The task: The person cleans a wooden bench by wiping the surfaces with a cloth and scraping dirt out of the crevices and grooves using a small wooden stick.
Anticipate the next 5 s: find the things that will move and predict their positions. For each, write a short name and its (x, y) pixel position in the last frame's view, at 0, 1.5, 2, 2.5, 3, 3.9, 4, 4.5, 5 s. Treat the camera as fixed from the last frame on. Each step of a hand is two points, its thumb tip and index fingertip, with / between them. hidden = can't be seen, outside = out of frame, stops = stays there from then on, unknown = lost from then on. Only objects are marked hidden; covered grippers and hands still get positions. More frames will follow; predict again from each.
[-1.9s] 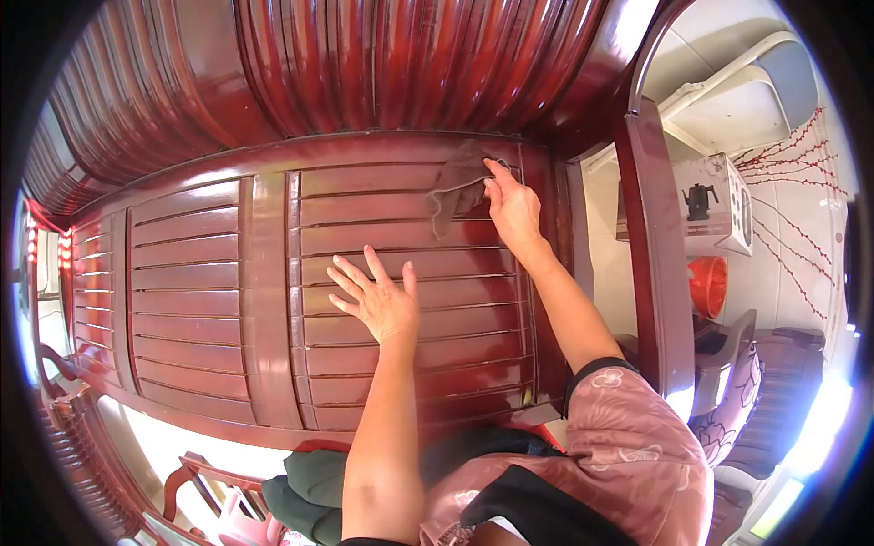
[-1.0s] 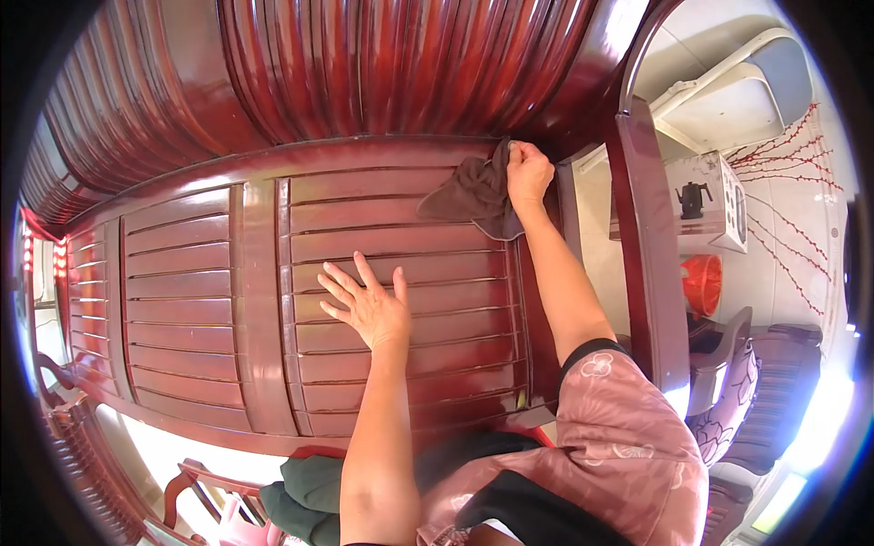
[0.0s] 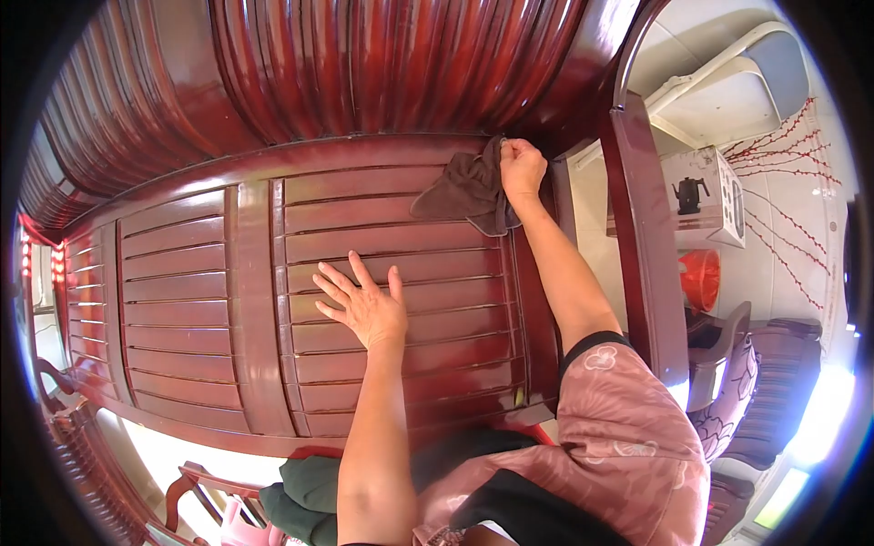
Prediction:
dark brown cloth: (467, 190) (451, 181) (456, 180) (455, 181) (456, 181) (459, 179) (457, 180) (463, 180) (452, 181)

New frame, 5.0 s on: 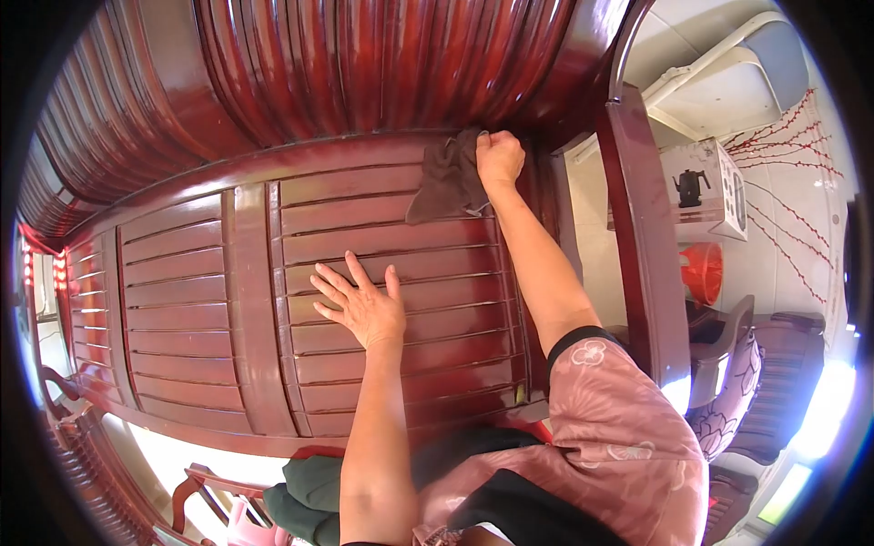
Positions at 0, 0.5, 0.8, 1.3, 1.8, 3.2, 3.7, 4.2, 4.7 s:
dark brown cloth: (448, 179) (443, 180) (435, 181) (434, 181) (428, 191) (465, 177) (433, 201) stops
right hand: (483, 133)/(489, 142) (484, 136)/(486, 146) (473, 132)/(477, 141) (467, 135)/(469, 141) (447, 147)/(452, 142) (524, 139)/(533, 144) (485, 197)/(487, 197) (376, 255)/(381, 243) (383, 266)/(382, 258)

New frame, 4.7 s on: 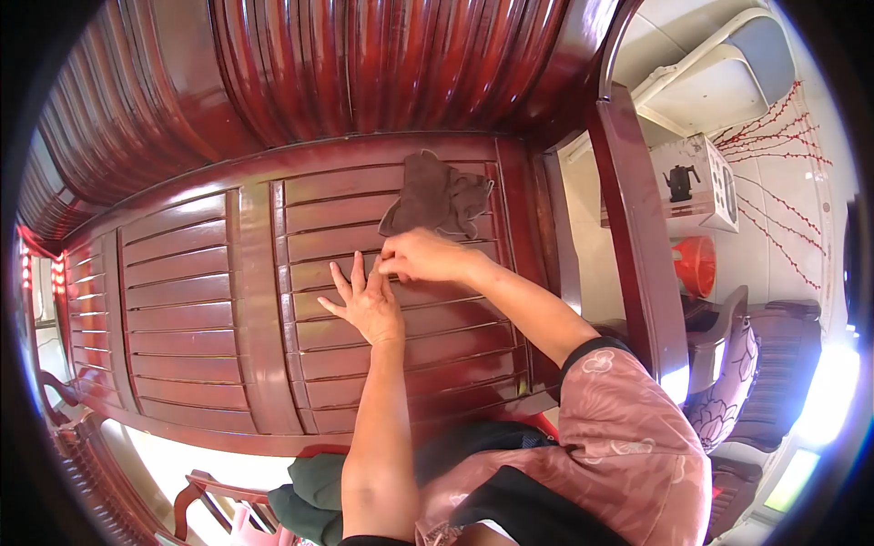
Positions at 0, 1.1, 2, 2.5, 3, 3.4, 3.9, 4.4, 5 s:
dark brown cloth: (437, 198) (509, 195) (514, 211) (504, 185) (523, 165) (511, 156) (517, 167) (533, 161) (542, 256)
right hand: (388, 260)/(386, 253) (516, 160)/(524, 158) (515, 177)/(525, 174) (512, 150)/(522, 143) (554, 125)/(564, 96) (534, 153)/(545, 138) (545, 161)/(549, 148) (540, 152)/(573, 147) (558, 239)/(578, 229)

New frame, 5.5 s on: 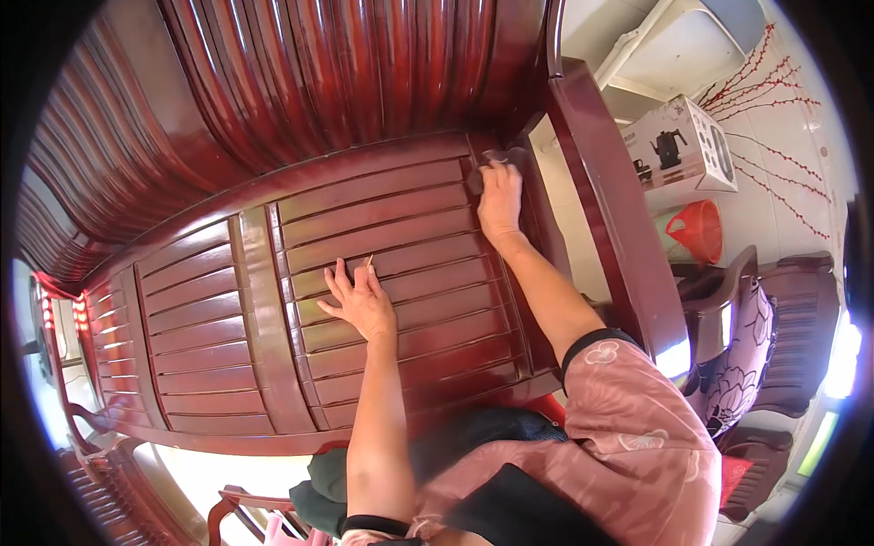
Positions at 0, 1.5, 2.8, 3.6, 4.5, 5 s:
dark brown cloth: (492, 169) (437, 146) (416, 157) (433, 167) (432, 145) (446, 159)
right hand: (490, 181)/(492, 159) (446, 153)/(440, 132) (423, 156)/(421, 132) (438, 127)/(446, 132) (466, 133)/(466, 143) (462, 126)/(472, 131)

